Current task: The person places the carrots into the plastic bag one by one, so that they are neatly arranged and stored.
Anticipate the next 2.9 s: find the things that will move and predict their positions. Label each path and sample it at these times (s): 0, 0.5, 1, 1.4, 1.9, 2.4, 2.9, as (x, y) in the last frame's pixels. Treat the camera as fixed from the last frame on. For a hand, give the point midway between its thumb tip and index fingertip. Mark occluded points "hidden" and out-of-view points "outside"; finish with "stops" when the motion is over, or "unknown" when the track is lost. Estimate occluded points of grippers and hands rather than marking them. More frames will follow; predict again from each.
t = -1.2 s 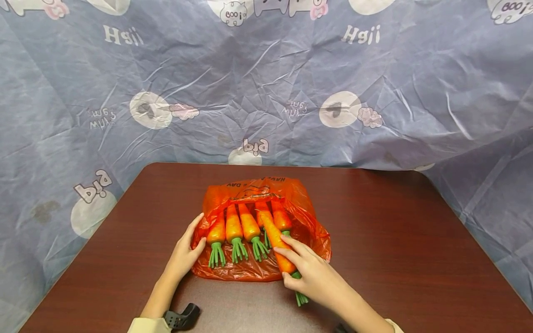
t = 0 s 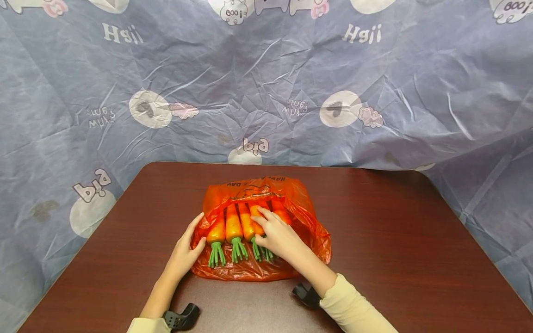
right hand: (260, 227) (260, 223) (259, 225) (260, 228) (282, 230) (342, 219) unknown

